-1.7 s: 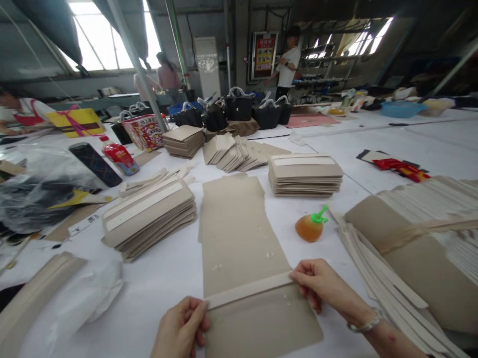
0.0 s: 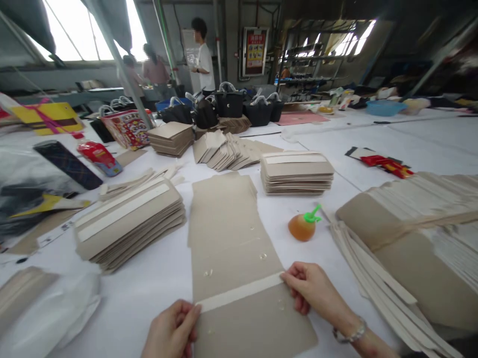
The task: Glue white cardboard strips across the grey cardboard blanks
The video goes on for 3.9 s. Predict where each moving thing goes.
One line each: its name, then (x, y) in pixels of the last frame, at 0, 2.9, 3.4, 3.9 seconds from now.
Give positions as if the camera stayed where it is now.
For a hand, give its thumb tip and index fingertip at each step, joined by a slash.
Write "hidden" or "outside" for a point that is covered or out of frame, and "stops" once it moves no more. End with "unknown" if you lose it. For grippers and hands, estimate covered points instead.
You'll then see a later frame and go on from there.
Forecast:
narrow white cardboard strip: hidden (308, 275) (248, 328) (231, 260)
right hand: (281, 274)/(289, 285) (332, 298)/(335, 315) (299, 332)/(300, 334) (269, 243)/(277, 249)

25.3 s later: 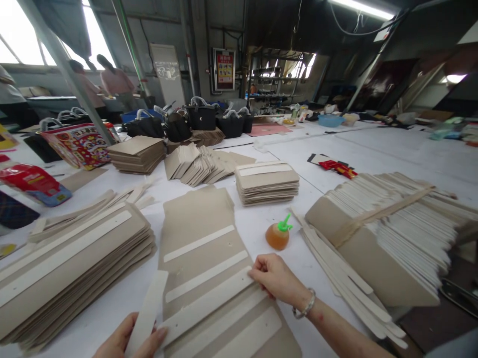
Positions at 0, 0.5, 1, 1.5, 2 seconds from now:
wide white strip with holes: (207, 304) (209, 299) (210, 295) (213, 292) (213, 292)

